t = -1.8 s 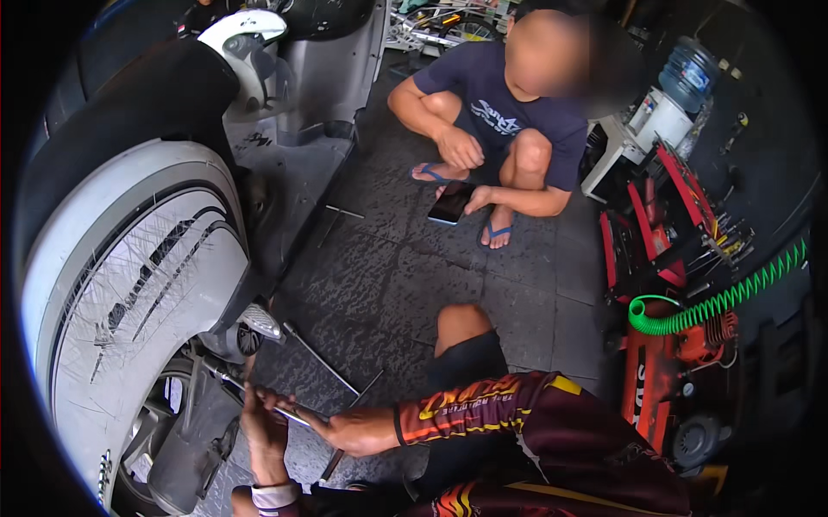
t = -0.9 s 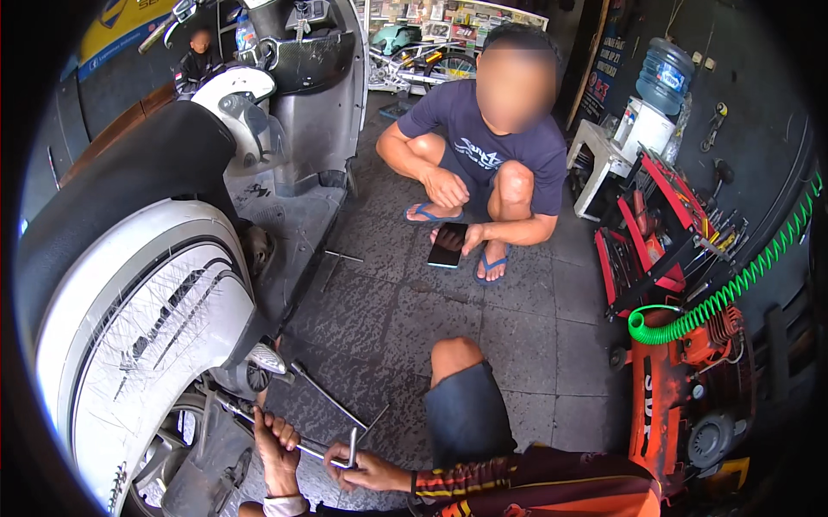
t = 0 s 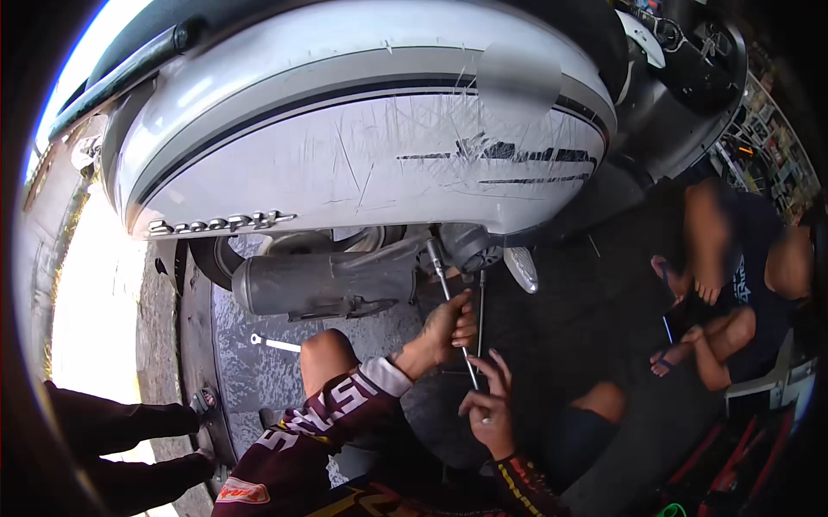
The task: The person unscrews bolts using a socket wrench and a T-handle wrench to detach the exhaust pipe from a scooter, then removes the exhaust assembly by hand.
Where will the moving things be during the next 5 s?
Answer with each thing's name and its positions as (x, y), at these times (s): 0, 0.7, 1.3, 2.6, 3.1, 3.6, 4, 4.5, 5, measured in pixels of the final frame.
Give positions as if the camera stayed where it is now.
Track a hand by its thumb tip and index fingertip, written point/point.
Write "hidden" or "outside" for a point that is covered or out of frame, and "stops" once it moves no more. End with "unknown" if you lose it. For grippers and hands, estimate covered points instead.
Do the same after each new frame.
chrome T-handle socket wrench: (457, 323) (459, 335) (462, 330) (459, 336) (457, 329) (456, 330) (463, 326) (471, 333) (459, 327)
left hand: (468, 289)/(461, 312) (467, 274)/(464, 299) (473, 294)/(470, 315) (465, 277)/(460, 304) (455, 273)/(451, 299) (456, 268)/(453, 296) (467, 273)/(462, 301) stops
right hand: (471, 403)/(470, 404) (483, 391)/(468, 392) (475, 398)/(481, 387) (488, 405)/(472, 396) (460, 392)/(468, 392) (474, 401)/(470, 396) (479, 395)/(490, 384) (503, 403)/(478, 397) (474, 406)/(474, 397)

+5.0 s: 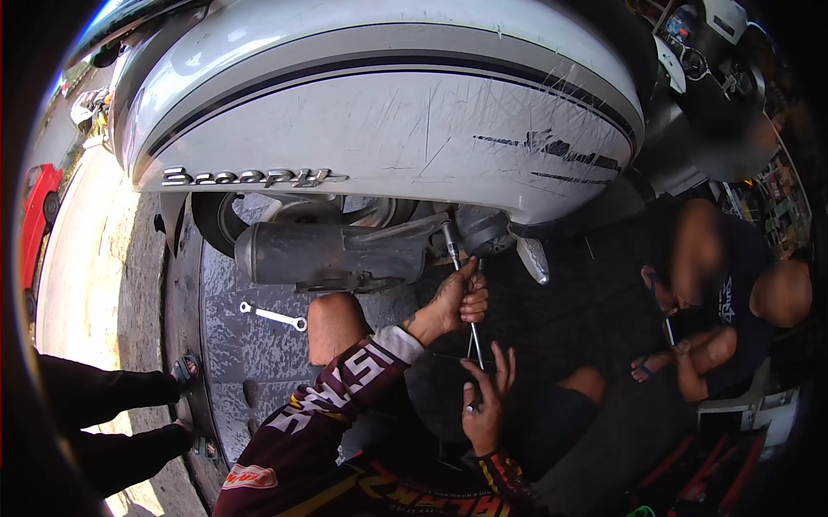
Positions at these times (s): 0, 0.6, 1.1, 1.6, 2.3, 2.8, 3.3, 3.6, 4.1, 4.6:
chrome T-handle socket wrench: (467, 310) (468, 311) (472, 325) (472, 318) (479, 308) (477, 319) (474, 301) (474, 305) (475, 302) (509, 353)
left hand: (474, 257)/(476, 286) (469, 248)/(463, 273) (479, 297)/(470, 327) (492, 293)/(478, 323) (499, 294)/(486, 319) (494, 288)/(482, 316) (431, 205)/(430, 193) (424, 199)/(423, 190) (415, 206)/(407, 202) (450, 340)/(445, 335)
right hand: (476, 389)/(478, 380) (477, 380)/(480, 386) (453, 409)/(458, 392) (528, 390)/(516, 367) (500, 383)/(505, 364) (514, 390)/(479, 385) (498, 376)/(474, 363) (486, 375)/(488, 355) (492, 367)/(487, 353) (524, 396)/(512, 388)

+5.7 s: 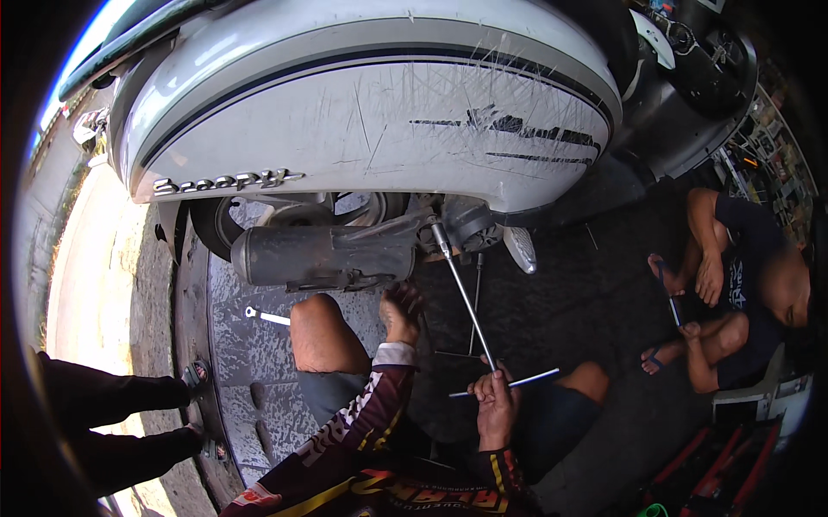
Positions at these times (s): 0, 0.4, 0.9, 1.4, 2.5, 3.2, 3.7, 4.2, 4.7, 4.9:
left hand: (379, 291)/(393, 283) (364, 277)/(376, 262) (364, 274)/(377, 260) (465, 308)/(489, 325) (487, 299)/(485, 321) (499, 312)/(493, 338) (488, 308)/(474, 336) (500, 302)/(487, 331) (487, 297)/(484, 327) (487, 297)/(485, 329)
right hand: (498, 372)/(484, 360) (504, 362)/(489, 350) (477, 363)/(486, 336) (472, 383)/(482, 321) (501, 381)/(504, 365) (500, 392)/(504, 377) (495, 414)/(506, 380) (530, 395)/(530, 367) (501, 403)/(500, 392) (487, 390)/(501, 378)

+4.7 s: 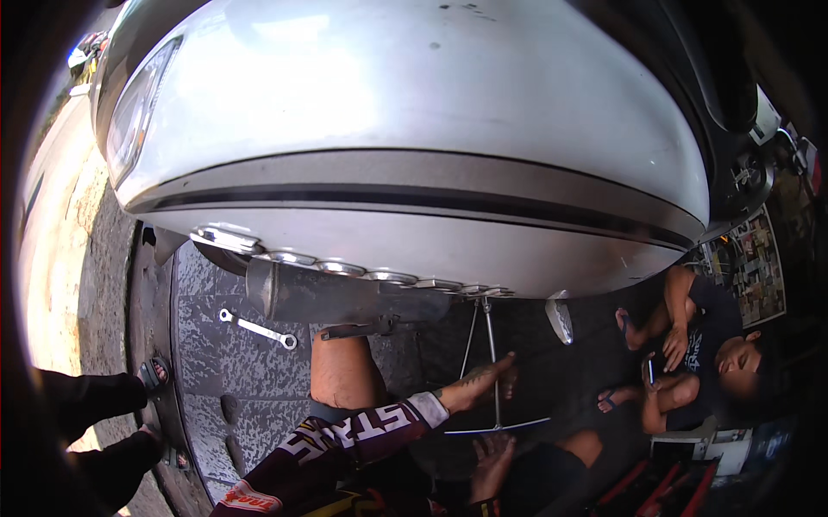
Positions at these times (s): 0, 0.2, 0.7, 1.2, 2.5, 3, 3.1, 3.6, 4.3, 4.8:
left hand: (511, 349)/(506, 376) (512, 350)/(507, 378) (522, 361)/(509, 387) (517, 360)/(504, 385) (504, 354)/(488, 381) (513, 360)/(497, 383) (512, 360)/(496, 384) (518, 363)/(502, 388) (513, 358)/(497, 382) (514, 353)/(500, 376)
right hand: (504, 439)/(500, 429) (500, 431)/(509, 419) (452, 447)/(456, 435) (475, 459)/(480, 437) (501, 442)/(492, 422) (514, 421)/(507, 427) (517, 423)/(520, 416) (469, 440)/(471, 423) (521, 424)/(523, 406) (486, 428)/(484, 409)

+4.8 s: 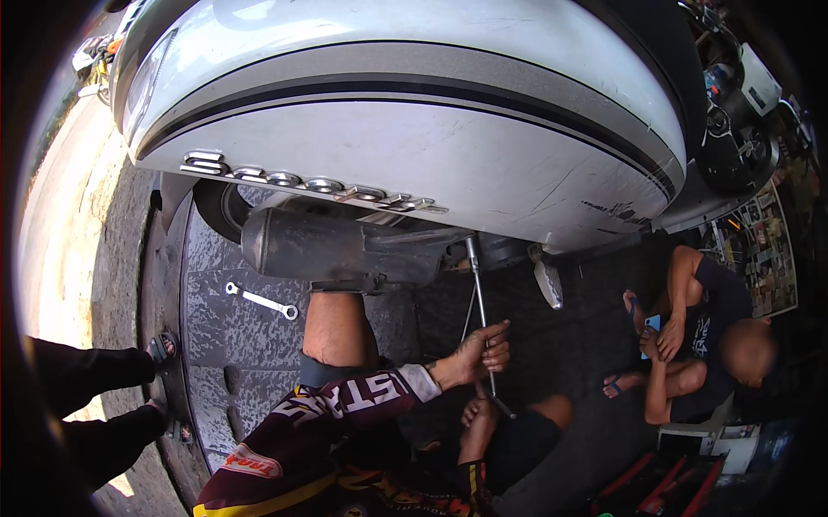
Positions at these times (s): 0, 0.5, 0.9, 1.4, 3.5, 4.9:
chrome T-handle socket wrench: (484, 321) (478, 318) (479, 321) (488, 322) (488, 327) (484, 365)
left hand: (504, 320)/(488, 343) (494, 312)/(485, 340) (497, 311)/(486, 339) (499, 320)/(493, 346) (429, 239)/(441, 207) (437, 227)/(443, 195)
right hand: (478, 401)/(478, 382) (448, 424)/(459, 400) (533, 414)/(530, 390) (520, 405)/(532, 385) (484, 381)/(475, 359) (476, 372)/(480, 365)

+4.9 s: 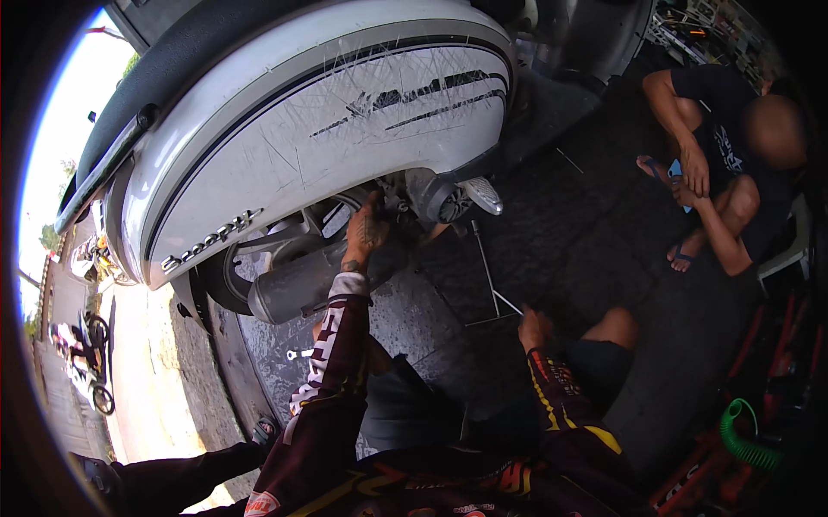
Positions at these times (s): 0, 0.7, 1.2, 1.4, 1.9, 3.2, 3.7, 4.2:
chrome T-handle socket wrench: (515, 308) (479, 318) (428, 330) (428, 330) (428, 330) (490, 302) (458, 267) (454, 268)
small metal bolt: hidden (411, 209) (409, 209) (411, 213) (512, 258) hidden hidden hidden
left hand: (390, 216)/(379, 190) (396, 227)/(383, 221) (394, 220)/(382, 216) (395, 221)/(384, 216) (388, 222)/(377, 218) (392, 237)/(388, 230) (397, 210)/(400, 221) (395, 211)/(406, 219)
right hand: (524, 319)/(526, 311) (409, 218)/(425, 209) (410, 213)/(424, 209) (411, 218)/(422, 202) (501, 260)/(506, 258) (530, 361)/(515, 362) (500, 309)/(484, 312) (498, 307)/(479, 308)

